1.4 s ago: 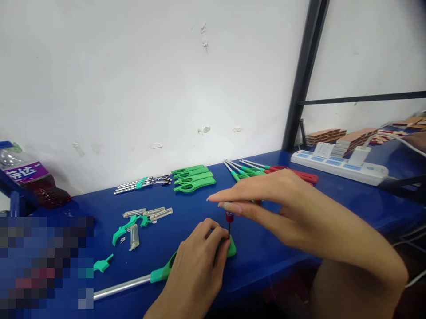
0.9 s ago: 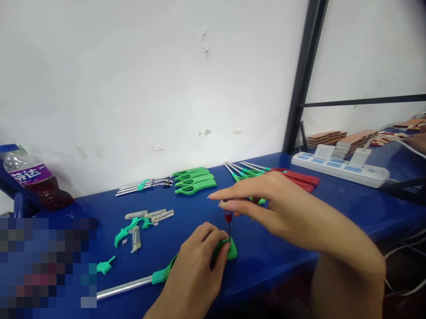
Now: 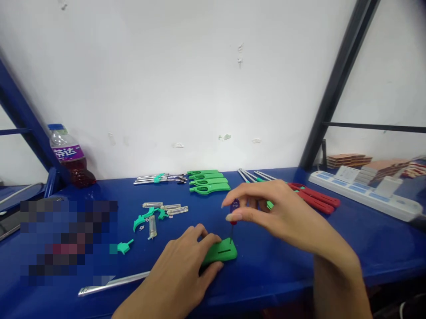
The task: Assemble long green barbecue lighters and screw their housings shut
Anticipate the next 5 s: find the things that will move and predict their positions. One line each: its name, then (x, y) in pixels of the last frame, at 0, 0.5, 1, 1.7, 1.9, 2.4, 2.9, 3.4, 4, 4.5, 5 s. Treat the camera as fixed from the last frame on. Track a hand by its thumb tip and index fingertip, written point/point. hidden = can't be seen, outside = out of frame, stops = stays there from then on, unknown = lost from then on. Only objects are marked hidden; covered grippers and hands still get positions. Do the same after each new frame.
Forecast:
long green barbecue lighter: (212, 253) (211, 252) (214, 257) (170, 268) stops
small red and purple screwdriver: (234, 221) (228, 223) (231, 231) (236, 232) (237, 235) (237, 233) (237, 241) (241, 237) (239, 233) stops
left hand: (214, 259)/(223, 244) (221, 244)/(232, 233) (227, 249)/(231, 248) (229, 246)/(234, 250) (227, 247)/(236, 248) (231, 248)/(240, 249) (231, 251)/(235, 253) (231, 248)/(243, 252) (229, 247)/(242, 248) (230, 248)/(242, 250) (229, 248)/(240, 252)
right hand: (226, 211)/(225, 213) (220, 214)/(235, 216) (224, 224)/(233, 225) (227, 239)/(215, 222) (234, 224)/(219, 222) (230, 224)/(227, 223) (223, 226)/(253, 224) (235, 226)/(247, 233) (224, 222)/(245, 225) (226, 224)/(242, 225) (227, 226)/(239, 228)

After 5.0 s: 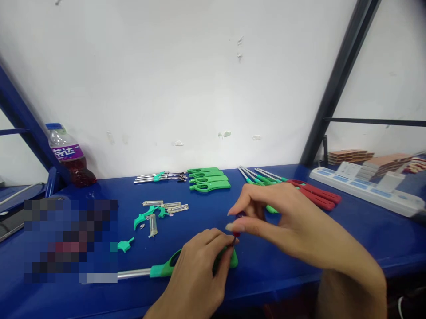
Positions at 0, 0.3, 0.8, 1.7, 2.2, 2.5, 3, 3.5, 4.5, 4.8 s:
right hand: (226, 224)/(239, 226) (228, 222)/(228, 215) (230, 218)/(229, 217) (231, 217)/(231, 215) (229, 218)/(231, 212) (229, 222)/(238, 225) (233, 217)/(229, 211) (224, 222)/(244, 226) (221, 216)/(249, 218) (227, 210)/(228, 222)

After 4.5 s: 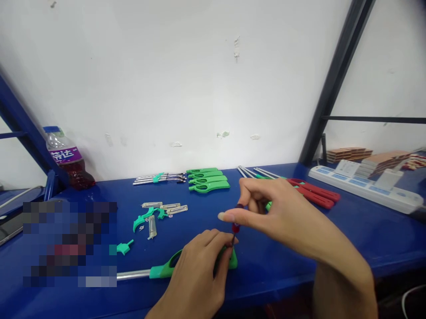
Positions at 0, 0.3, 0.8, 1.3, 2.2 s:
left hand: (228, 245)/(238, 250) (229, 246)/(239, 251) (227, 247)/(238, 253) (213, 267)/(234, 234) (215, 258)/(233, 231)
right hand: (220, 217)/(248, 218) (226, 211)/(226, 223) (221, 223)/(238, 230) (220, 226)/(244, 229) (223, 213)/(234, 224)

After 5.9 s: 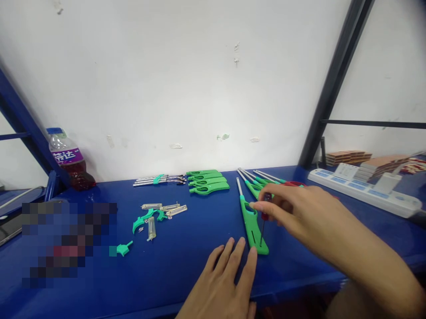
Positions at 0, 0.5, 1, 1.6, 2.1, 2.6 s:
long green barbecue lighter: (250, 218) (238, 191) stops
small red and purple screwdriver: (265, 217) (261, 191) (234, 203) (229, 216) (235, 226) (234, 229)
left hand: (240, 293)/(257, 250) (241, 295)/(262, 250) (248, 301)/(251, 253) (245, 311)/(241, 260) (244, 305)/(227, 232) (195, 229)/(201, 212)
right hand: (254, 201)/(262, 209) (258, 181)/(262, 187) (233, 197)/(235, 201) (234, 218)/(230, 216) (245, 230)/(240, 230) (244, 234)/(239, 234)

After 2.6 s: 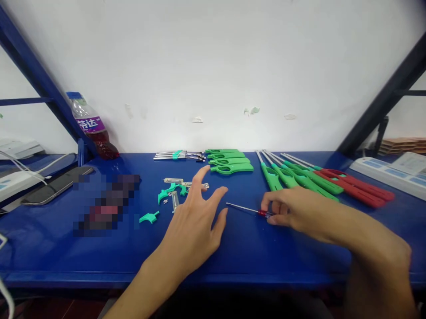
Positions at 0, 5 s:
small red and purple screwdriver: (260, 212) (241, 205)
left hand: (222, 208)/(229, 192) (178, 163)/(181, 169)
right hand: (271, 218)/(264, 217) (249, 207)/(251, 211)

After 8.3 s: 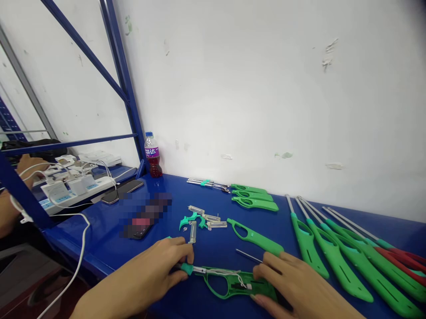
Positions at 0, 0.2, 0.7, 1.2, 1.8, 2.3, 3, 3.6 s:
small teal plastic trigger piece: (171, 240) (171, 240) (171, 240) (171, 240) (171, 240) (171, 240) (171, 240) (221, 273)
left hand: (183, 275)/(188, 271) (182, 275)/(187, 271) (198, 258)/(199, 274) (183, 272)/(190, 265) (187, 274)/(194, 265) (195, 275)/(204, 271) (163, 238)/(172, 233) (211, 266)/(224, 269)
right hand: (261, 293)/(256, 277) (255, 291)/(254, 279) (258, 293)/(255, 281) (258, 293)/(255, 283) (259, 292)/(254, 282) (258, 288)/(257, 283) (258, 293)/(260, 296) (258, 286)/(260, 292)

